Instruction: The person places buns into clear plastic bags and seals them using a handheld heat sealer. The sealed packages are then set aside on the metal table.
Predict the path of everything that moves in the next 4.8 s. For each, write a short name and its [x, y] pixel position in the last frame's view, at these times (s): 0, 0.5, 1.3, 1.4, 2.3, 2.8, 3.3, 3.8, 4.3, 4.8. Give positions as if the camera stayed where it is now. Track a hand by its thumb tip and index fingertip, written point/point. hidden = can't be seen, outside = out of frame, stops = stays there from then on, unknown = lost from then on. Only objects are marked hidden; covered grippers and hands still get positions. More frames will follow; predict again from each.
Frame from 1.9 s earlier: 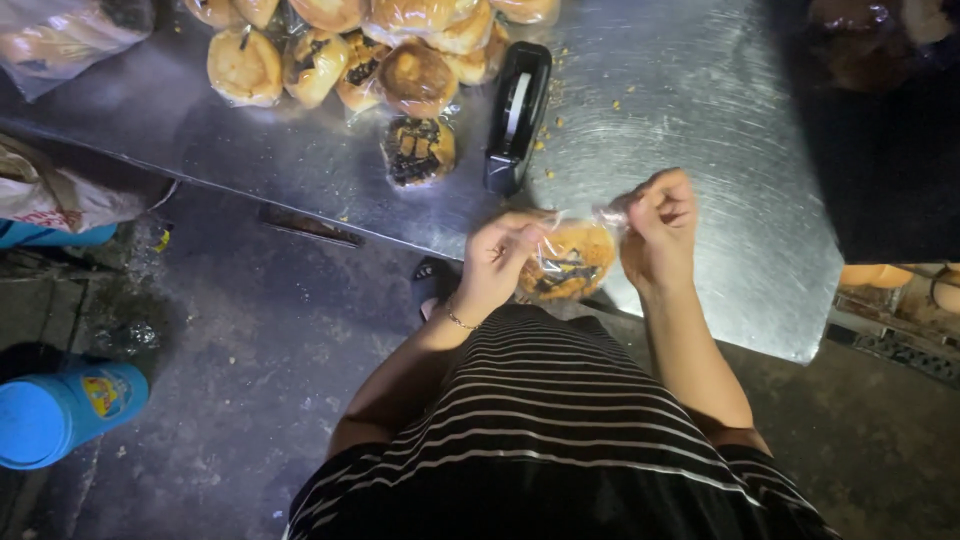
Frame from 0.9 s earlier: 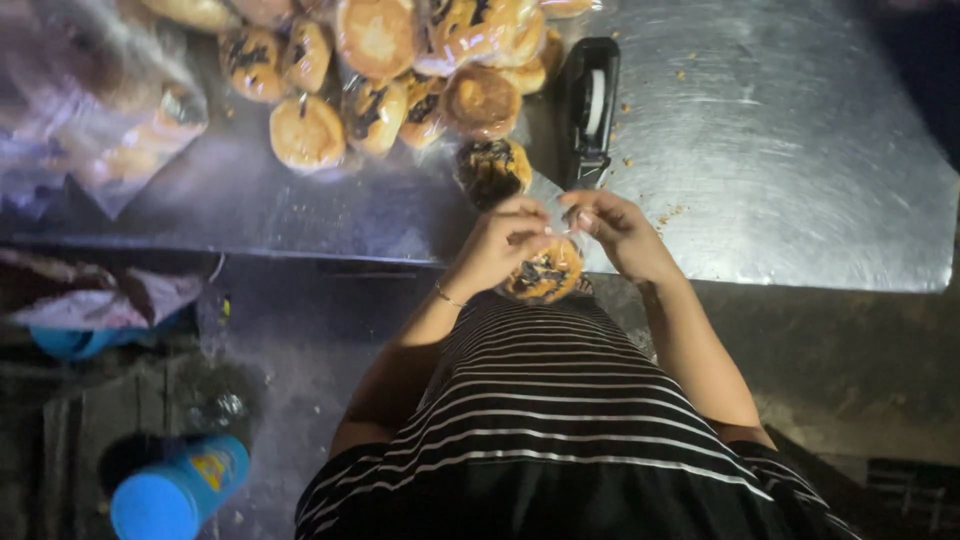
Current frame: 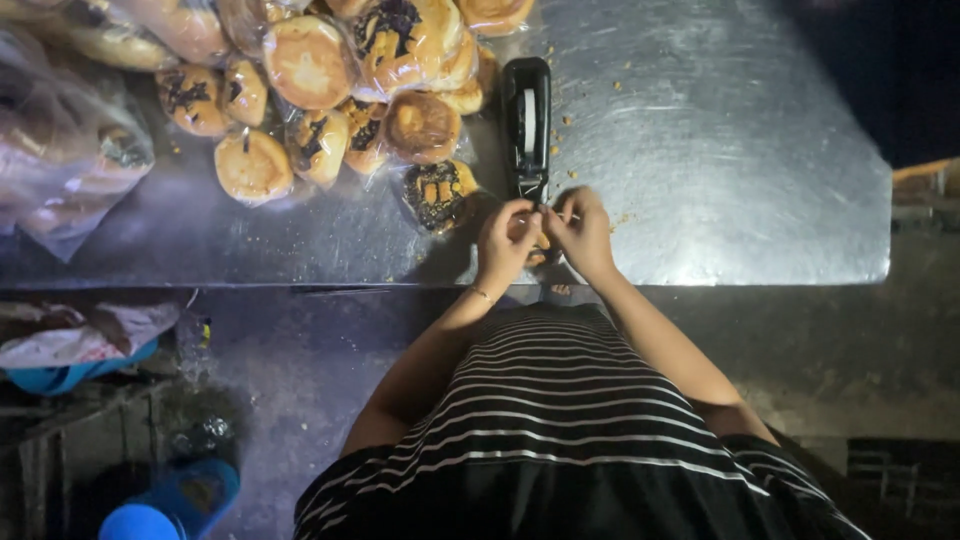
bagged bun with chocolate streaks: [538, 246] [551, 250] [526, 19] outside stops
bagged bun with dense chocolate sprinkles: hidden hidden hidden hidden [525, 284] [439, 308] [466, 282] [536, 249] [561, 272] [548, 253]
left hand: [539, 220]/[529, 210] [534, 221]/[527, 223] [561, 97]/[544, 71] [552, 142]/[539, 124] [480, 227]/[483, 223] [459, 241]/[463, 240] [485, 244]/[484, 242] [548, 235]/[539, 209] [550, 226]/[533, 212] [540, 227]/[529, 229]
right hand: [541, 209]/[560, 211] [546, 203]/[549, 201] [674, 120]/[692, 83] [716, 51]/[725, 27] [552, 197]/[553, 187] [467, 273]/[469, 275] [498, 229]/[489, 224] [546, 236]/[544, 229] [557, 211]/[567, 231] [542, 213]/[566, 223]

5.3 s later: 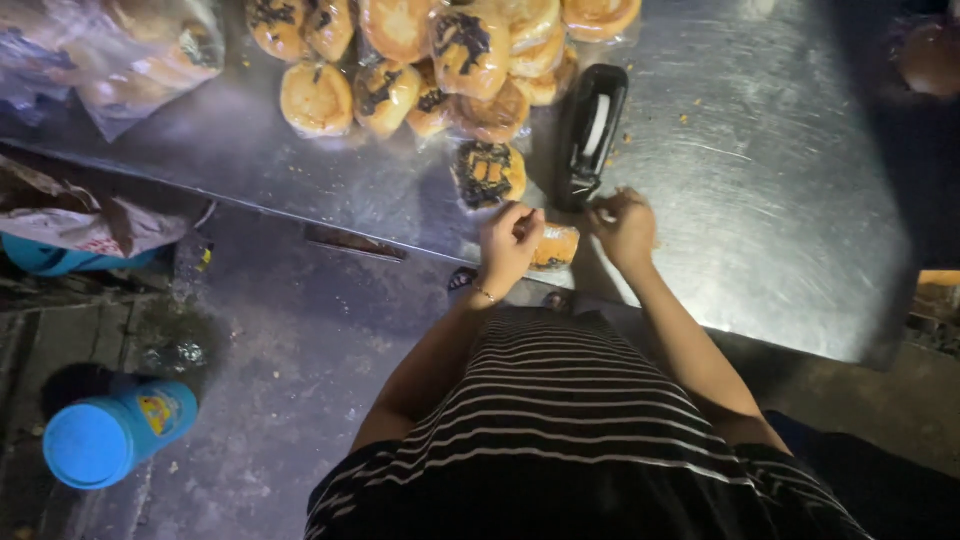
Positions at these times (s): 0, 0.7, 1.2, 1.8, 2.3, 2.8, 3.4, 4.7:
bagged bun with dense chocolate sprinkles: [549, 246] [489, 248] [407, 160] stops
bagged golden bun with chocolate stripes: [930, 57] [930, 57] [930, 57] [931, 49] [891, 71] [627, 275] [504, 256] [617, 267]
left hand: [539, 211]/[532, 220] [498, 212]/[491, 213] [426, 166]/[391, 131] [602, 269]/[612, 260] [627, 276]/[640, 272] [612, 250]/[612, 246] [528, 232]/[526, 238] [611, 251]/[606, 229]
right hand: [581, 204]/[590, 204] [495, 240]/[505, 220] [756, 148]/[759, 125] [913, 64]/[897, 79] [922, 77]/[898, 93] [634, 220]/[610, 223] [532, 244]/[538, 247] [619, 256]/[613, 252]

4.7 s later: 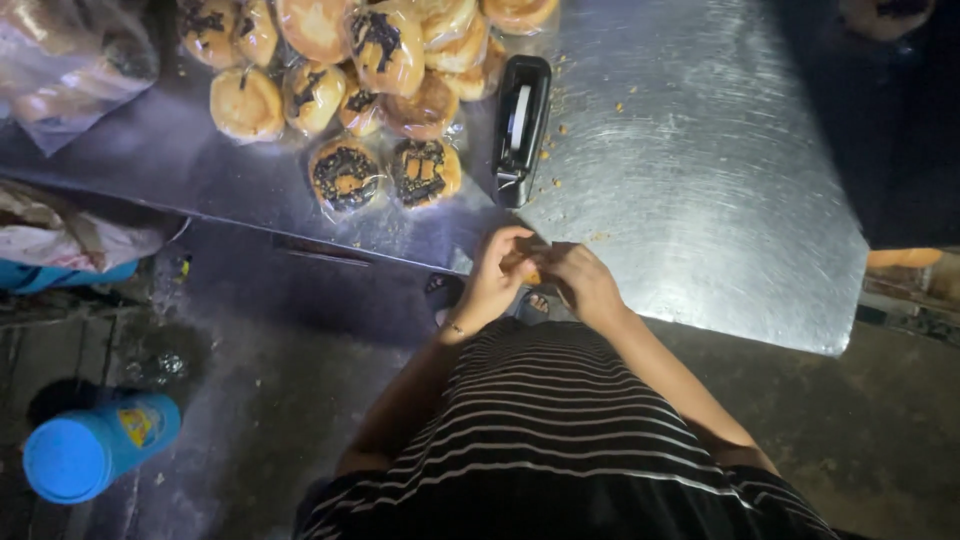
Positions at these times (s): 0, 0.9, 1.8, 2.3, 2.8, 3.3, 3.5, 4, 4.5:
bagged golden bun with chocolate stripes: [531, 273] [513, 249] [435, 259] [340, 132] [345, 138] stops
bagged bun with dark chocolate patches: [885, 13] hidden hidden hidden [848, 7] [606, 260] [615, 276] [450, 262] [390, 266]
left hand: [538, 257]/[532, 235] [518, 221]/[508, 218] [461, 235]/[454, 241] [335, 144]/[297, 118] [346, 270]/[334, 247] [554, 210]/[567, 224] [574, 221]/[583, 228] [473, 227]/[473, 210] [444, 261]/[433, 248]
right hand: [546, 262]/[540, 258] [525, 204]/[543, 210] [471, 220]/[484, 207] [611, 161]/[610, 142] [817, 61]/[820, 54] [646, 199]/[644, 181] [634, 202]/[618, 197] [499, 243]/[499, 240] [437, 247]/[436, 241]

